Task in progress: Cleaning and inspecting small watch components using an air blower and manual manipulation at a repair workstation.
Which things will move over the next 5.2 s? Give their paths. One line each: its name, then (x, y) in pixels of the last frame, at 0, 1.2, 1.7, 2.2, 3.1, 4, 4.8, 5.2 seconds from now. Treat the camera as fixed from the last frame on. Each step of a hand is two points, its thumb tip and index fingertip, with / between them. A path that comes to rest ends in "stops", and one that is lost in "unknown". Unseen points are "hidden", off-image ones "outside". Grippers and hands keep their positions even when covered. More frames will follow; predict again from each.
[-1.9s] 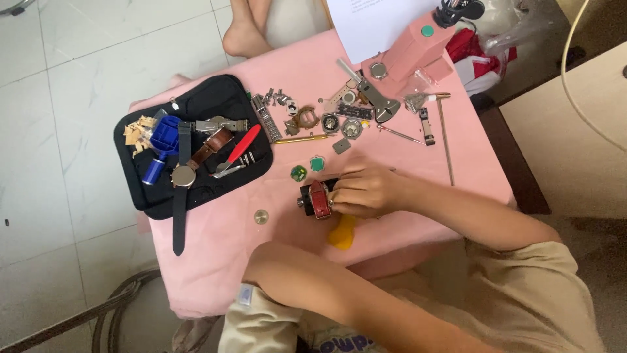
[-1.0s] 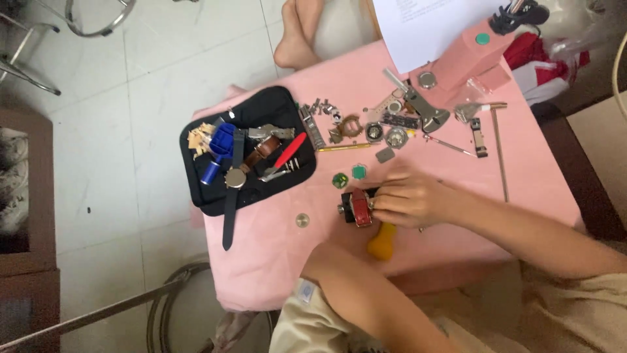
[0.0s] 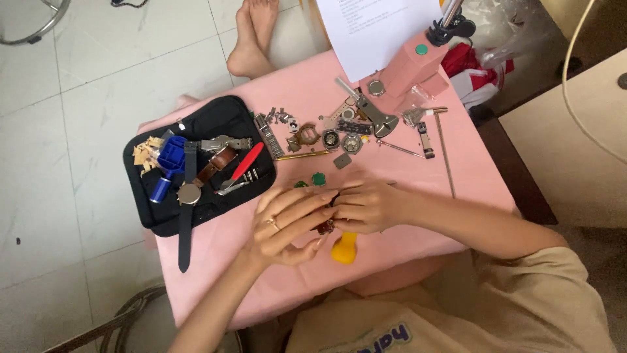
left hand: (325, 241)/(334, 216) (336, 240)/(345, 217) (330, 243)/(339, 213) (333, 247)/(345, 221) stops

